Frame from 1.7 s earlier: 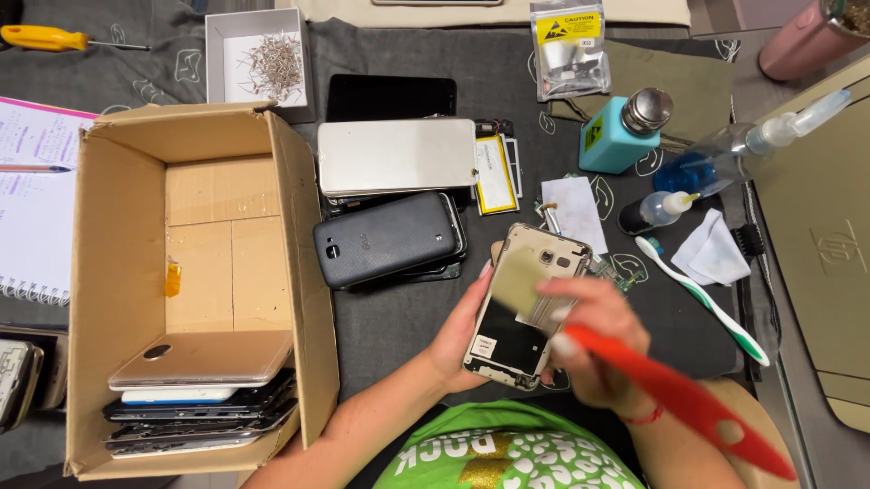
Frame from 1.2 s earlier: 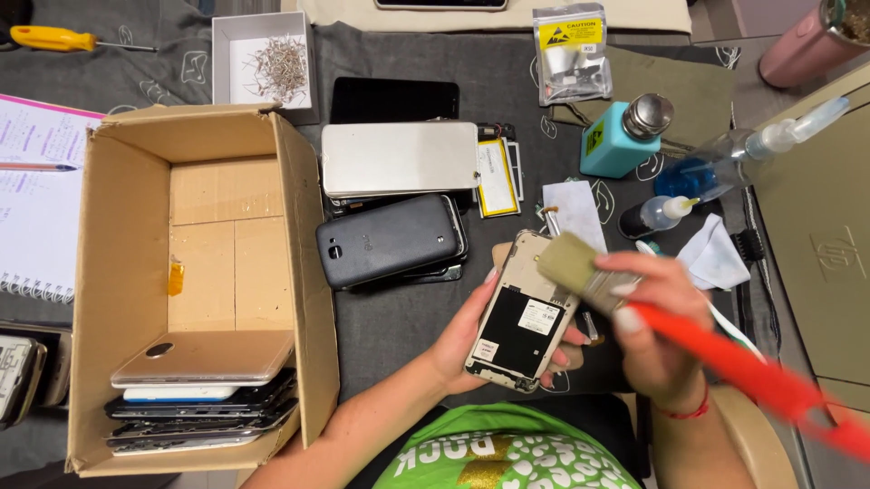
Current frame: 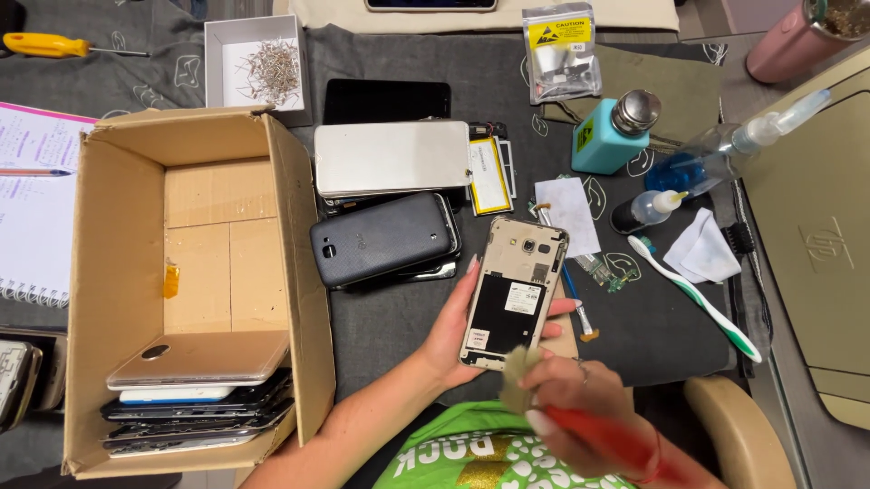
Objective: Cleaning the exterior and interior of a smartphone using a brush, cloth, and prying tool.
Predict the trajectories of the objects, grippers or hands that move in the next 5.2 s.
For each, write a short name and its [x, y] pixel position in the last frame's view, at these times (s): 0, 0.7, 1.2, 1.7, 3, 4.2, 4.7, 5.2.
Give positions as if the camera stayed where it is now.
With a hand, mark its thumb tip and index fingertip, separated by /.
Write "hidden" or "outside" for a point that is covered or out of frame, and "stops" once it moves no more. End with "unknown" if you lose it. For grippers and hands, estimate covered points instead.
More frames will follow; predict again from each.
gold smartphone without back cover: [514, 295] [521, 303] [516, 292] [513, 294] [507, 291] [526, 316] [532, 325] [526, 324]
red-handled paintbrush: [587, 428] [597, 375] [557, 402] [562, 394] [635, 334] [717, 317] [690, 321] [625, 354]
left hand: [474, 262]/[551, 271] [492, 272]/[550, 290] [477, 262]/[553, 278] [474, 263]/[551, 271] [467, 254]/[548, 264] [499, 274]/[576, 310] [514, 288]/[579, 320] [502, 278]/[566, 332]
right hand: [537, 410]/[538, 412] [556, 354]/[552, 338] [509, 388]/[505, 385] [531, 384]/[531, 388] [582, 338]/[566, 344] [681, 291]/[675, 283] [634, 292]/[629, 279] [571, 327]/[562, 307]

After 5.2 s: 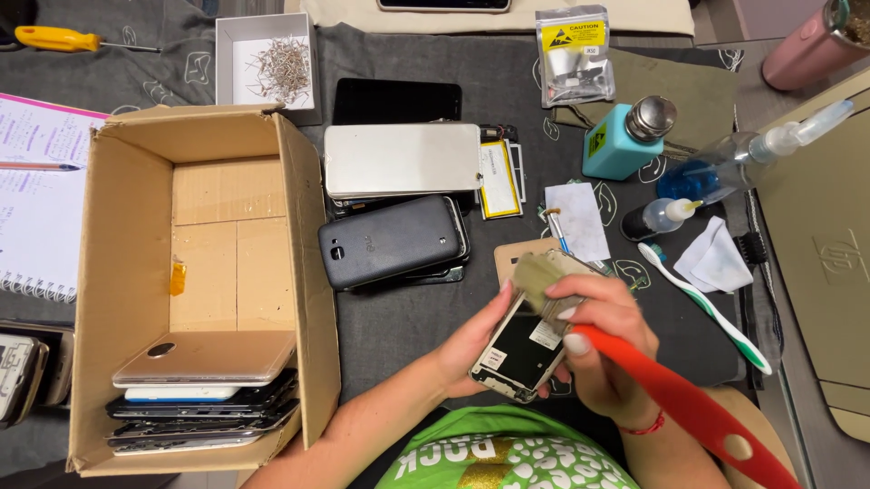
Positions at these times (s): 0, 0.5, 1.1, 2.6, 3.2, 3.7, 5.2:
gold smartphone without back cover: [533, 330] [536, 311] [534, 309] [532, 321] [528, 310] [526, 307] [522, 299]
red-handled paintbrush: [636, 365] [543, 411] [525, 438] [704, 351] [629, 404] [600, 438] [576, 398]
left hand: [509, 282]/[573, 339] [506, 284]/[574, 318] [503, 286]/[566, 300] [507, 278]/[587, 314] [490, 274]/[567, 289] [485, 271]/[568, 291] [480, 267]/[561, 282]
right hand: [581, 337]/[572, 316] [512, 399]/[512, 388] [504, 437]/[503, 423] [667, 314]/[661, 312] [580, 373]/[567, 380] [563, 410]/[561, 411] [522, 393]/[505, 382]

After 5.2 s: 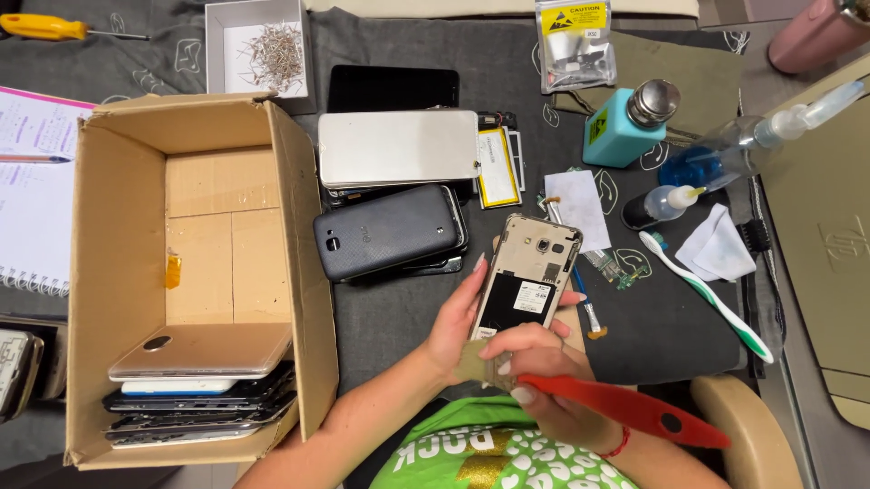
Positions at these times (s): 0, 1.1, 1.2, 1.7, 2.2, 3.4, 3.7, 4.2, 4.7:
gold smartphone without back cover: [523, 291] [534, 308] [537, 309] [533, 307] [530, 305] [540, 319] [534, 302] [520, 291] [524, 290]
red-handled paintbrush: [578, 391] [657, 368] [692, 338] [668, 381] [672, 386] [608, 402] [566, 420] [569, 413] [702, 373]
left hand: [480, 259]/[562, 273] [507, 278]/[569, 294] [506, 274]/[584, 307] [498, 271]/[573, 290] [493, 272]/[572, 292] [517, 292]/[560, 323] [502, 274]/[574, 311] [484, 262]/[557, 271] [492, 264]/[560, 278]
right hand: [523, 386]/[506, 375] [604, 343]/[580, 337] [639, 316]/[620, 306] [626, 361]/[599, 353] [653, 373]/[624, 349] [567, 372]/[564, 370] [529, 412]/[517, 412] [534, 395]/[533, 401] [669, 357]/[647, 305]

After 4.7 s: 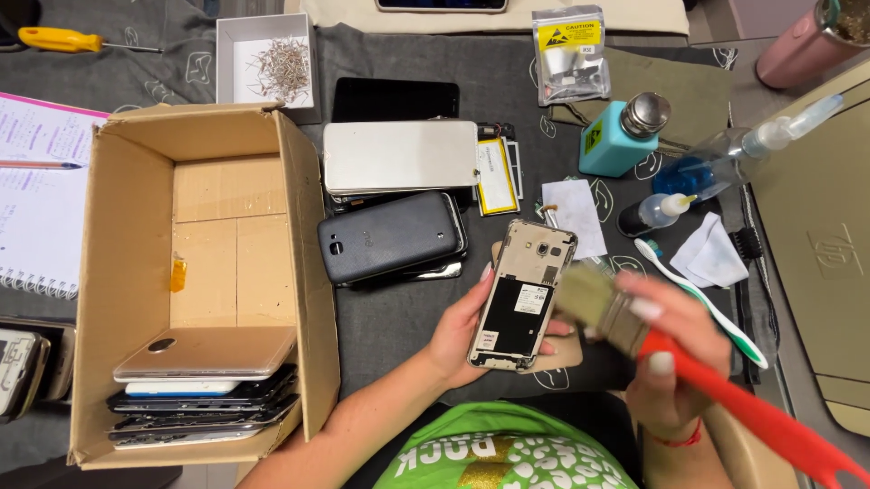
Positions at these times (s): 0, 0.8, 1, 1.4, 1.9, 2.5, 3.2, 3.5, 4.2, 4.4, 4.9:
gold smartphone without back cover: [522, 296] [525, 309] [516, 294] [512, 291] [520, 301] [521, 300] [531, 314] [532, 323] [530, 308] [532, 308] [518, 315]
red-handled paintbrush: [693, 374] [587, 366] [553, 404] [557, 422] [636, 406] [665, 352] [683, 356] [649, 367] [620, 372] [694, 373] [745, 362]
left hand: [490, 270]/[556, 284] [485, 273]/[559, 303] [472, 263]/[555, 283] [475, 262]/[549, 277] [480, 267]/[568, 297] [484, 268]/[557, 282] [501, 277]/[575, 299] [514, 287]/[581, 328] [503, 276]/[561, 301] [501, 279]/[565, 315] [520, 301]/[530, 264]
right hand: [661, 358]/[640, 309] [551, 346]/[532, 316] [517, 388]/[501, 370] [527, 409]/[506, 408] [572, 418]/[571, 425] [604, 338]/[591, 343] [628, 319]/[626, 318] [601, 326]/[595, 328] [583, 349]/[581, 358] [622, 351]/[610, 360] [713, 344]/[705, 343]

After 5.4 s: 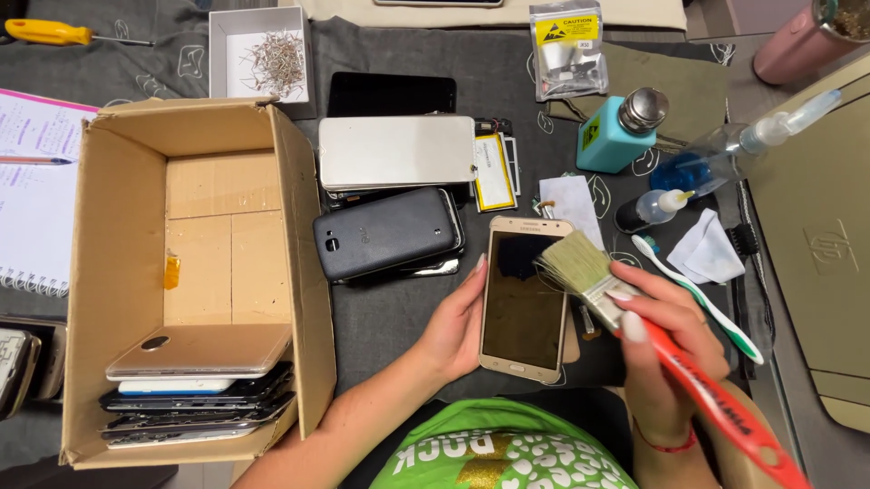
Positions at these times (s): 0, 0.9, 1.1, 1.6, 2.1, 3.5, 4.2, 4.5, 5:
gold smartphone without back cover: [525, 299] [518, 303] [520, 310] [523, 299] [536, 311] [521, 303] [510, 289] [517, 296] [522, 304]
red-handled paintbrush: [661, 345] [578, 349] [583, 336] [555, 421] [619, 390] [623, 363] [619, 444] [631, 363] [609, 372]
left hand: [484, 266]/[513, 254] [493, 268]/[535, 271] [499, 271]/[537, 268] [491, 266]/[526, 276] [508, 287]/[548, 301] [486, 263]/[548, 287] [472, 251]/[545, 253] [481, 257]/[554, 280] [491, 266]/[530, 280]
right hand: [628, 317]/[620, 307] [551, 306]/[554, 304] [553, 294]/[556, 294] [516, 382]/[516, 391] [545, 368]/[546, 368] [591, 308]/[596, 320] [572, 405]/[570, 418] [591, 330]/[592, 307] [556, 323]/[556, 322]

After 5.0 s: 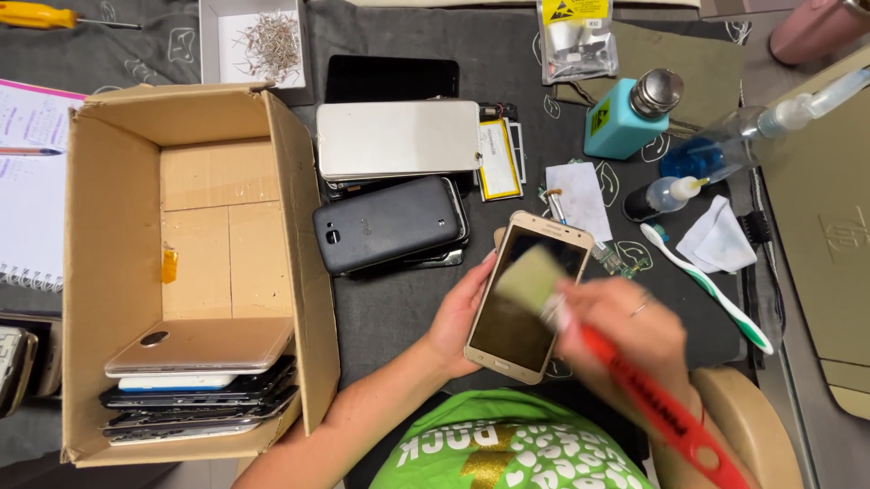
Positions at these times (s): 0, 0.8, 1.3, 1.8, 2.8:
gold smartphone without back cover: [527, 297] [527, 299] [527, 295] [516, 287] [508, 279]
red-handled paintbrush: [618, 369] [621, 396] [611, 413] [699, 423] [633, 262]
left hand: [496, 259]/[536, 273] [498, 260]/[554, 274] [492, 254]/[565, 267] [478, 245]/[556, 255] [458, 259]/[487, 247]
right hand: [564, 319]/[564, 318] [551, 353]/[559, 363] [555, 367]/[556, 380] [615, 399]/[608, 396] [562, 300]/[583, 306]

